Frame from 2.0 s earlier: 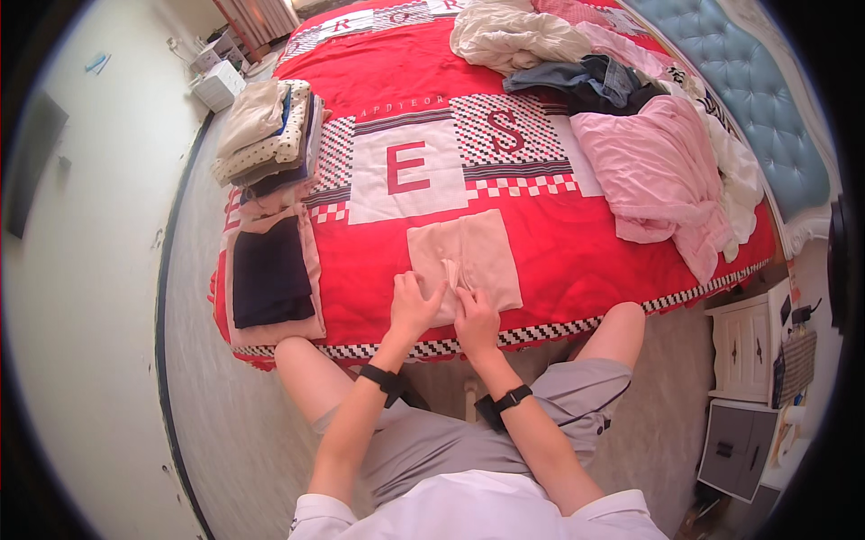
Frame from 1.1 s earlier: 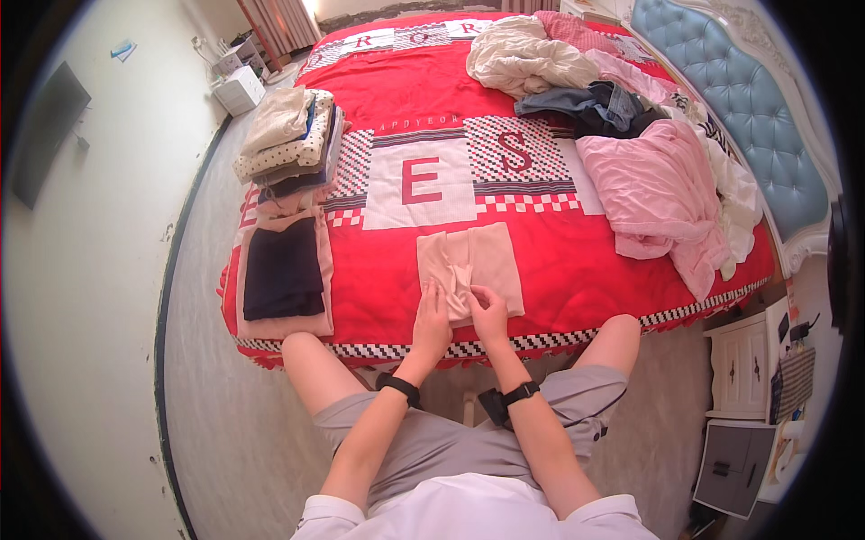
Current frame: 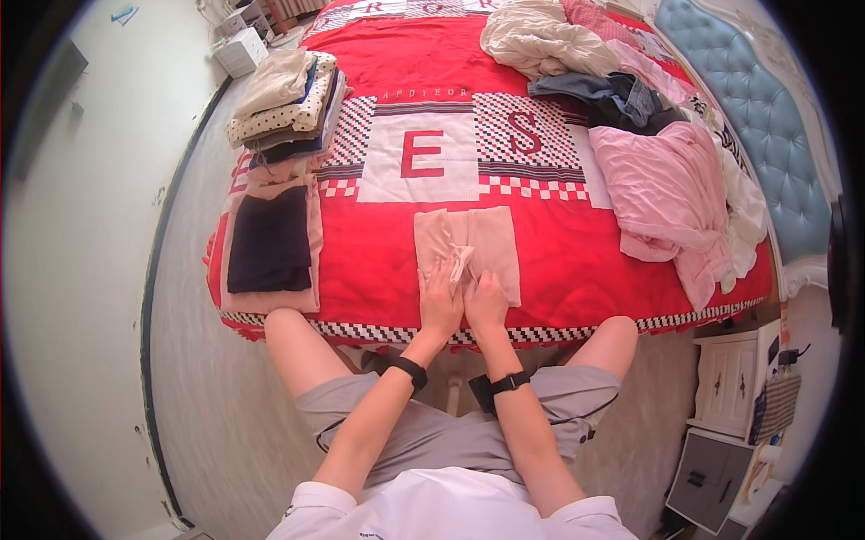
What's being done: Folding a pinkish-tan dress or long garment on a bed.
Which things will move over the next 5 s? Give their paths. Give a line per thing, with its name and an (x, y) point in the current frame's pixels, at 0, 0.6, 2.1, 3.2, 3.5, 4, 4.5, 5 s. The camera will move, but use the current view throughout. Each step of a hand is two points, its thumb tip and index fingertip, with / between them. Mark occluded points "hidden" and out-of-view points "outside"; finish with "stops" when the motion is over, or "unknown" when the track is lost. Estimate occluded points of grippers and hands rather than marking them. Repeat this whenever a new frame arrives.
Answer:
pinkish-tan folded garment: (468, 258) (471, 257) (470, 257) (473, 264) (474, 265) (475, 266) (473, 290) (464, 281)
left hand: (460, 284)/(456, 259) (477, 293)/(475, 264) (443, 258)/(424, 235) (451, 242)/(427, 227) (452, 262)/(434, 263) (451, 280)/(450, 284) (457, 300)/(444, 303) (447, 308)/(425, 304)
right hand: (470, 281)/(481, 283) (494, 279)/(496, 287) (484, 261)/(488, 259) (494, 236)/(502, 213) (498, 257)/(501, 232) (502, 269)/(511, 259) (490, 302)/(490, 291) (471, 298)/(480, 284)

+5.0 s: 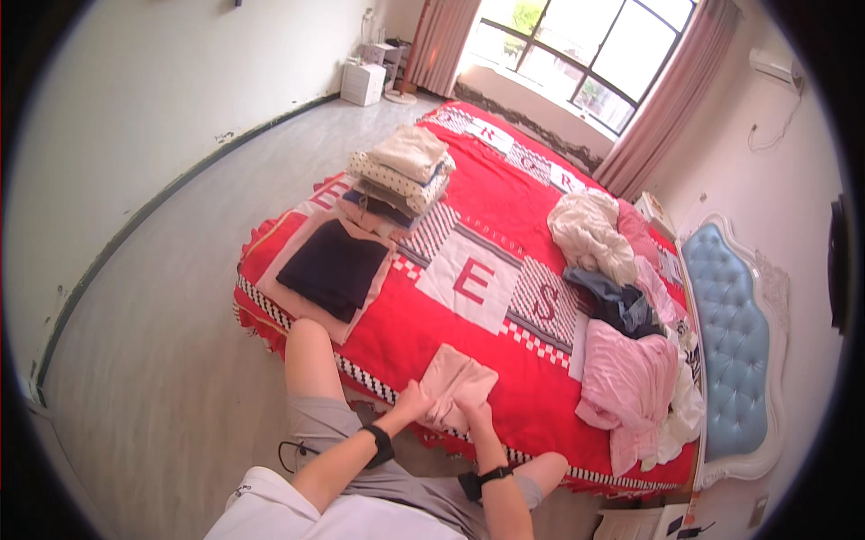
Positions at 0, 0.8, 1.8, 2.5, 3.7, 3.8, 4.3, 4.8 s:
pinkish-tan folded garment: (456, 385) (450, 390) hidden (457, 391) (411, 251) (381, 249) (336, 257) (341, 267)
left hand: (434, 397)/(415, 387) (427, 406)/(425, 407) (469, 287)/(471, 282) (437, 417)/(433, 402) (414, 279)/(417, 255) (388, 279)/(390, 259) (349, 300)/(363, 294) (325, 271)/(309, 276)
right hand: (456, 399)/(464, 393) (455, 421)/(452, 416) (445, 410)/(448, 402) (443, 416)/(451, 414) (428, 252)/(431, 245) (388, 250)/(395, 245) (321, 269)/(331, 256) (372, 240)/(379, 233)

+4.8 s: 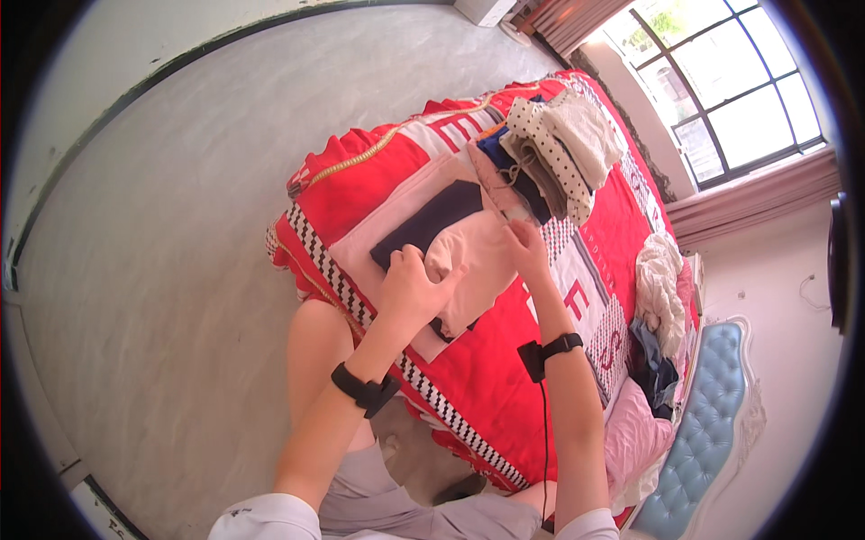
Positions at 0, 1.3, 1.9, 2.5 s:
pinkish-tan folded garment: (472, 267) (450, 249) stops
left hand: (453, 268)/(420, 260) (436, 320)/(456, 269) (457, 274)/(451, 230) (482, 278)/(474, 235)
right hand: (506, 230)/(512, 220) (483, 275)/(473, 282) (484, 274)/(482, 281) (500, 316)/(497, 319)

